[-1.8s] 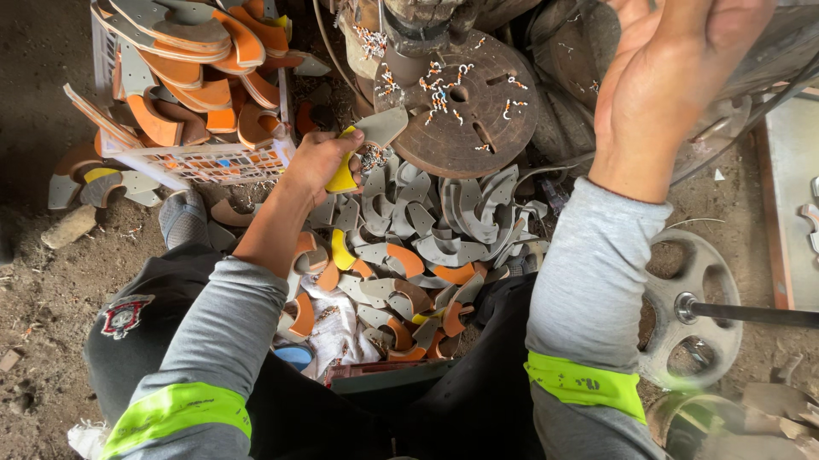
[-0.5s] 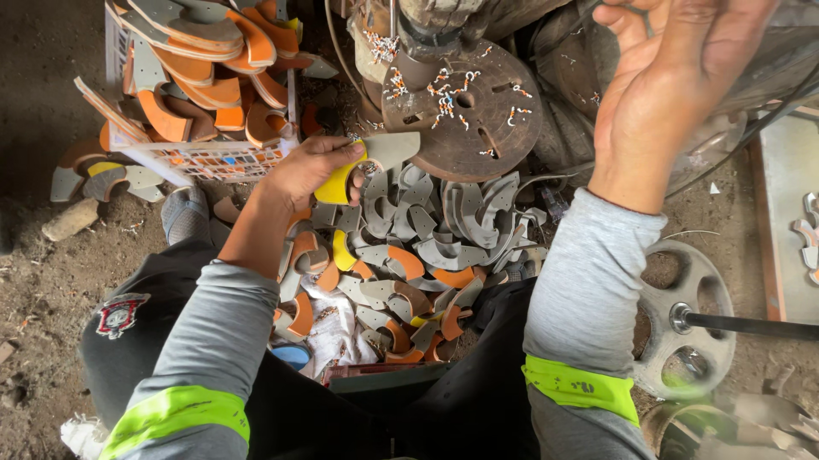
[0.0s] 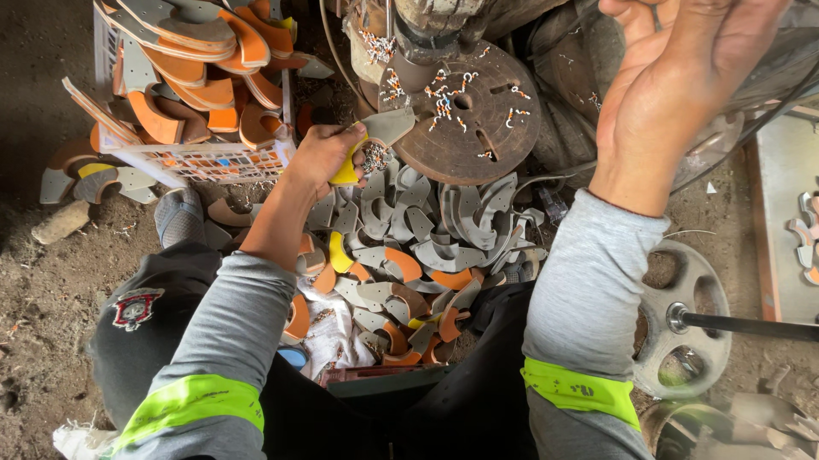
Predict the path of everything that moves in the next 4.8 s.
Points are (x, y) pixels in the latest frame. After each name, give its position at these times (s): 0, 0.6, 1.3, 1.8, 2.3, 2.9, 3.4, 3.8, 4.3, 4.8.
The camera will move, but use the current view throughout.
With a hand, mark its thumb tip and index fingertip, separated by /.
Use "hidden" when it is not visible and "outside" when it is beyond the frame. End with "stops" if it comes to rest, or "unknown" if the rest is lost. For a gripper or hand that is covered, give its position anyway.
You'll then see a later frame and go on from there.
blue drill press lever handle: hidden (785, 8) (746, 23) (577, 111) (573, 113) (654, 76) (752, 31) (710, 95) (528, 99) (607, 80)
yellow and grey curved piece: (367, 138) (368, 138) (368, 137) (369, 139) (369, 143) (382, 129) (384, 129) (385, 128) (389, 132) (389, 202)
left hand: (365, 127)/(367, 143) (366, 127)/(367, 143) (367, 127)/(369, 144) (369, 129)/(369, 143) (368, 129)/(372, 139) (380, 119)/(383, 131) (384, 118)/(387, 131) (385, 117)/(387, 131) (385, 121)/(386, 135) (386, 198)/(389, 203)
right hand: outside (701, 1)/outside (693, 25)/outside (611, 117)/(583, 122) (616, 108)/(590, 100) outside (693, 18)/outside (664, 54)/(654, 44) (546, 122)/(539, 114) outside

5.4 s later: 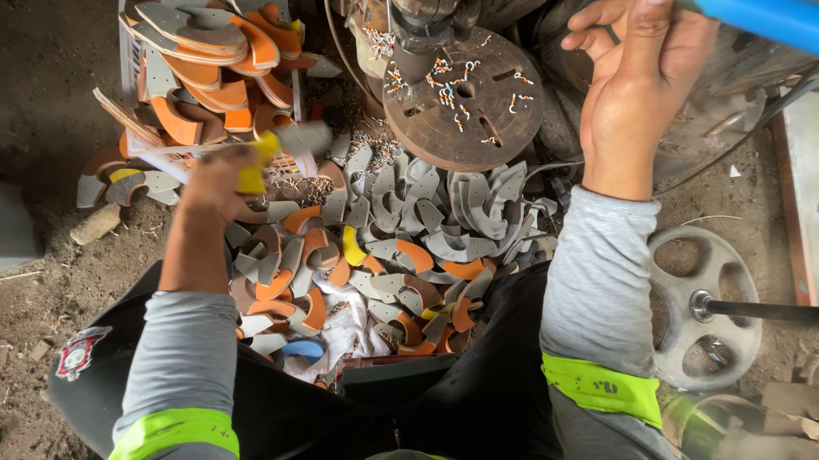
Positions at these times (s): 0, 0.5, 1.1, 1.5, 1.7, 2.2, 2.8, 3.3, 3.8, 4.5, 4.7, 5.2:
blue drill press lever handle: (761, 15) (775, 28) outside outside (814, 42) (779, 32) outside outside outside (664, 79) (600, 101) (529, 88)
yellow and grey curved piece: (279, 148) (254, 135) (428, 275) stops
orange and grey curved piece: hidden hidden hidden (381, 257) (371, 219) (399, 208) (374, 149) stops
left hand: (252, 153)/(256, 148) (228, 162)/(233, 154) (316, 261)/(312, 225) (362, 242)/(367, 220) (365, 258)/(369, 238) (394, 231)/(383, 221) (368, 141)/(374, 152) (362, 135)/(365, 147) (364, 135)/(368, 145) (366, 136)/(368, 151) stops
right hand: (654, 1)/(644, 1) (652, 7)/(650, 2) (647, 11)/(639, 13) (645, 4)/outside (645, 6)/outside outside outside outside outside (646, 40)/(629, 41) (617, 76)/(596, 84) (554, 113)/(544, 100)

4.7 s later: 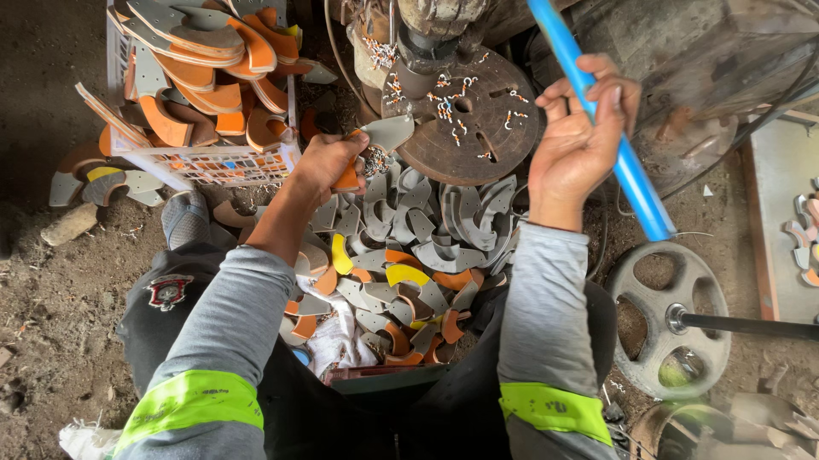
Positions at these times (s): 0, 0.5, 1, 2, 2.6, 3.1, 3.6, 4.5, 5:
blue drill press lever handle: (599, 112) (529, 97) (580, 83) (762, 36) (595, 119) (539, 110) (584, 93) (724, 42) (639, 100)
orange and grey curved piece: (367, 142) (369, 144) (378, 139) (388, 135) (389, 135) (394, 135) (387, 127) (382, 117) (382, 119)
left hand: (367, 136)/(365, 152) (369, 136)/(367, 152) (376, 131)/(379, 139) (386, 126)/(386, 138) (388, 129)/(386, 138) (391, 128)/(388, 139) (384, 120)/(387, 129) (381, 114)/(384, 122) (379, 115)/(383, 123)
right hand: (617, 90)/(596, 97) (552, 122)/(543, 109) outside (684, 19)/(667, 8) (609, 94)/(584, 106) (539, 121)/(552, 105) outside (672, 8)/outside (623, 72)/(609, 64)

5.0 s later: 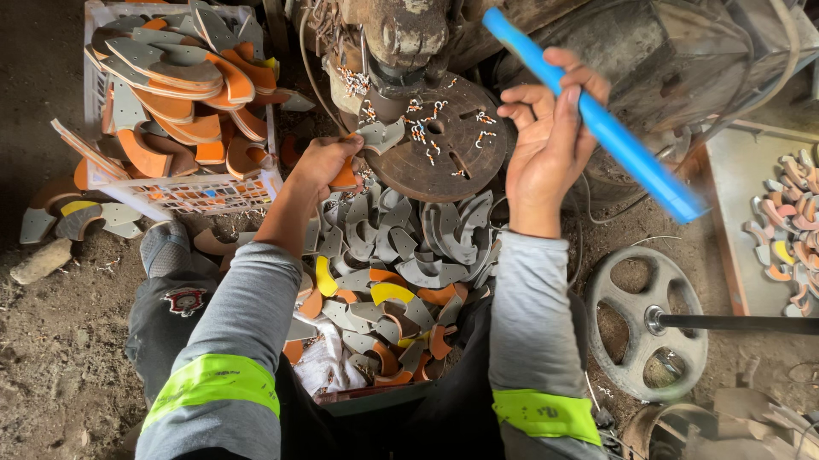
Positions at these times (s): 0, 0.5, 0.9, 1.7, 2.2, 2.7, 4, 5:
blue drill press lever handle: (592, 115) (502, 122) (505, 6) (623, 81) (662, 87) (635, 83) (643, 78) (665, 36)
orange and grey curved piece: (362, 143) (371, 143) (375, 170) (212, 221) (243, 224) stops
left hand: (360, 140)/(364, 147) (365, 139)/(364, 146) (368, 161)/(371, 165) (212, 215)/(220, 220) (242, 246)/(242, 243) (295, 263)/(291, 233) (346, 176)/(346, 187) (342, 160)/(341, 172)
right hand: (575, 92)/(563, 85) (522, 143)/(513, 134) outside (594, 68)/(586, 54) (601, 66)/(601, 48) (589, 68)/(590, 45) (594, 58)/(585, 39) (611, 25)/(602, 12)

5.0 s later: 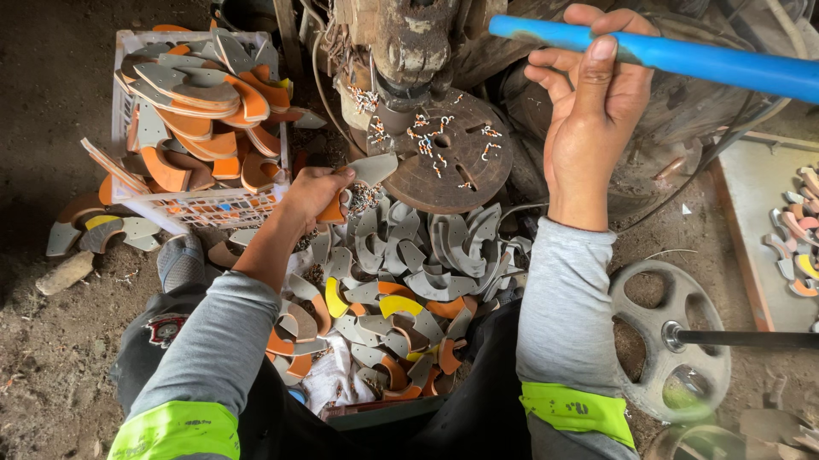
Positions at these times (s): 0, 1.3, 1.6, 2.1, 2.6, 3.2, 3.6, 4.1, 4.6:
blue drill press lever handle: (659, 54) (646, 60) (646, 61) (626, 108) (520, 147) (642, 86) (654, 60) (648, 72) (638, 104)
orange and grey curved piece: (352, 180) (355, 178) (355, 180) (354, 179) (357, 182) (356, 177) (372, 174) stops
left hand: (353, 172)/(352, 184) (354, 171)/(356, 182) (355, 173)/(355, 183) (355, 172)/(357, 181) (360, 173)/(359, 183) (357, 171)/(361, 179) (371, 169)/(372, 180) stops
right hand: (606, 44)/(599, 32) (604, 53)/(599, 39) (606, 53)/(599, 41) (592, 74)/(584, 69) (537, 154)/(525, 152) (610, 67)/(590, 63) (617, 43)/(599, 35) (618, 56)/(597, 55) (602, 73)/(585, 78)

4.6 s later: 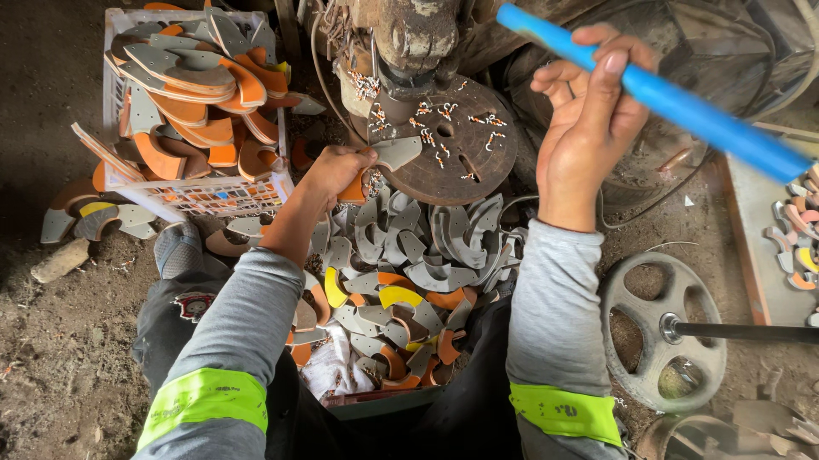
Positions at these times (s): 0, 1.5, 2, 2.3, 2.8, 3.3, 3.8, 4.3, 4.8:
blue drill press lever handle: (653, 92) (668, 19) (661, 55) (660, 79) (659, 71) (658, 73) (521, 129) (586, 100) (676, 59)
orange and grey curved piece: (374, 161) (374, 148) (374, 148) (374, 148) (375, 148) (375, 148) (379, 147) (373, 167) (299, 232)
left hand: (374, 155)/(375, 167) (372, 141)/(375, 150) (372, 140)/(376, 150) (372, 140)/(375, 152) (373, 142)/(376, 153) (376, 143)/(378, 152) (378, 145)/(376, 151) (373, 161)/(378, 166) (297, 231)/(286, 242)
right hand: (616, 58)/(596, 64) (631, 8)/outside (622, 37)/(608, 34) (613, 53)/(600, 49) (618, 46)/(603, 44) (620, 49)/(607, 39) (541, 144)/(529, 141) outside (620, 57)/(620, 34)

